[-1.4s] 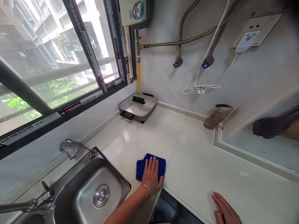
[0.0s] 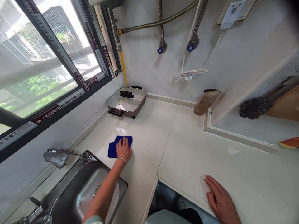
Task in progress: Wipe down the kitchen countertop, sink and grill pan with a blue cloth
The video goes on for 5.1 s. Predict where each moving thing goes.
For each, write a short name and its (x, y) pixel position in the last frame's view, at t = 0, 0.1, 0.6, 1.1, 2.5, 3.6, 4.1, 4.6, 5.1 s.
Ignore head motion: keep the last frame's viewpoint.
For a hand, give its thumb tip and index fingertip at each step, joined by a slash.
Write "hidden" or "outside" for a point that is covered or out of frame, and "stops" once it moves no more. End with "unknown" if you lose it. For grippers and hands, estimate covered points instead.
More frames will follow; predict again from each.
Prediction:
blue cloth: (120, 147) (126, 148) (130, 149) (130, 150) (160, 157) (98, 149) (118, 143) (158, 160) (155, 154)
left hand: (130, 149)/(128, 139) (136, 152)/(135, 142) (122, 147)/(120, 142) (121, 144)/(121, 143) (174, 162)/(168, 146) (103, 140)/(98, 138) (127, 138)/(121, 133) (174, 174)/(167, 154) (158, 161)/(159, 153)

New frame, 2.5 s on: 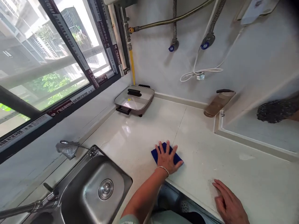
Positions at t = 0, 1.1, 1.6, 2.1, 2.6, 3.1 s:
blue cloth: (166, 156) (105, 143) (125, 139) (165, 159) (161, 153) (160, 159)
left hand: (181, 163)/(175, 146) (110, 135)/(106, 133) (133, 135)/(128, 130) (181, 174)/(174, 153) (165, 160)/(166, 152) (154, 159)/(159, 154)

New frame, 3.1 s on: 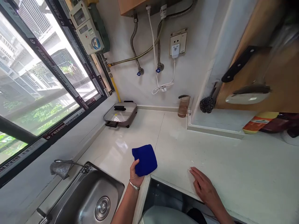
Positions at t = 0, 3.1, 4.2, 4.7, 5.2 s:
blue cloth: (145, 160) (127, 159) (123, 164) stops
white spray bottle: (292, 135) (266, 155) (179, 152) (177, 156) (172, 158)
left hand: (137, 159)/(142, 155) (162, 167)/(169, 164) (130, 163)/(128, 157) stops
right hand: (195, 181)/(190, 170) (252, 153)/(253, 150) (179, 146)/(176, 142) (175, 150)/(172, 141) (171, 151)/(171, 143)

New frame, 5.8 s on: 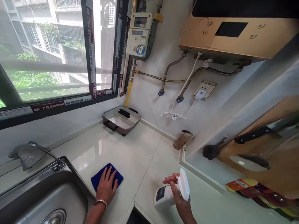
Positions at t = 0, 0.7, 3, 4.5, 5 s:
white spray bottle: (170, 192) (171, 195) (110, 184) outside hidden
right hand: (171, 182)/(173, 177) (169, 169)/(168, 171) (90, 162)/(97, 164) outside unknown

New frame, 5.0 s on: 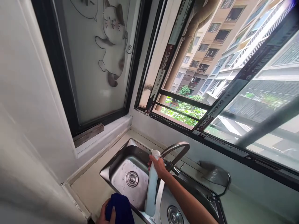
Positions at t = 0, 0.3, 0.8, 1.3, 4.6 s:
blue cloth: hidden (119, 211) (120, 222) outside outside
white spray bottle: (152, 183) (141, 165) (137, 184) (135, 223) hidden
right hand: (149, 154)/(150, 161) (138, 142)/(138, 146) (124, 158)/(126, 165) (109, 199)/(114, 212) unknown

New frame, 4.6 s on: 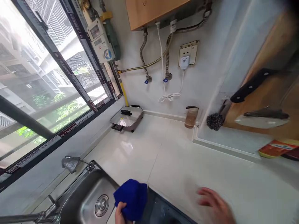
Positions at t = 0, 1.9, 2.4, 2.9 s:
blue cloth: (131, 198) (153, 179) (127, 163) (155, 148)
right hand: (209, 193)/(203, 191) (151, 186)/(145, 176) (124, 165)/(119, 159) (150, 149)/(150, 143)

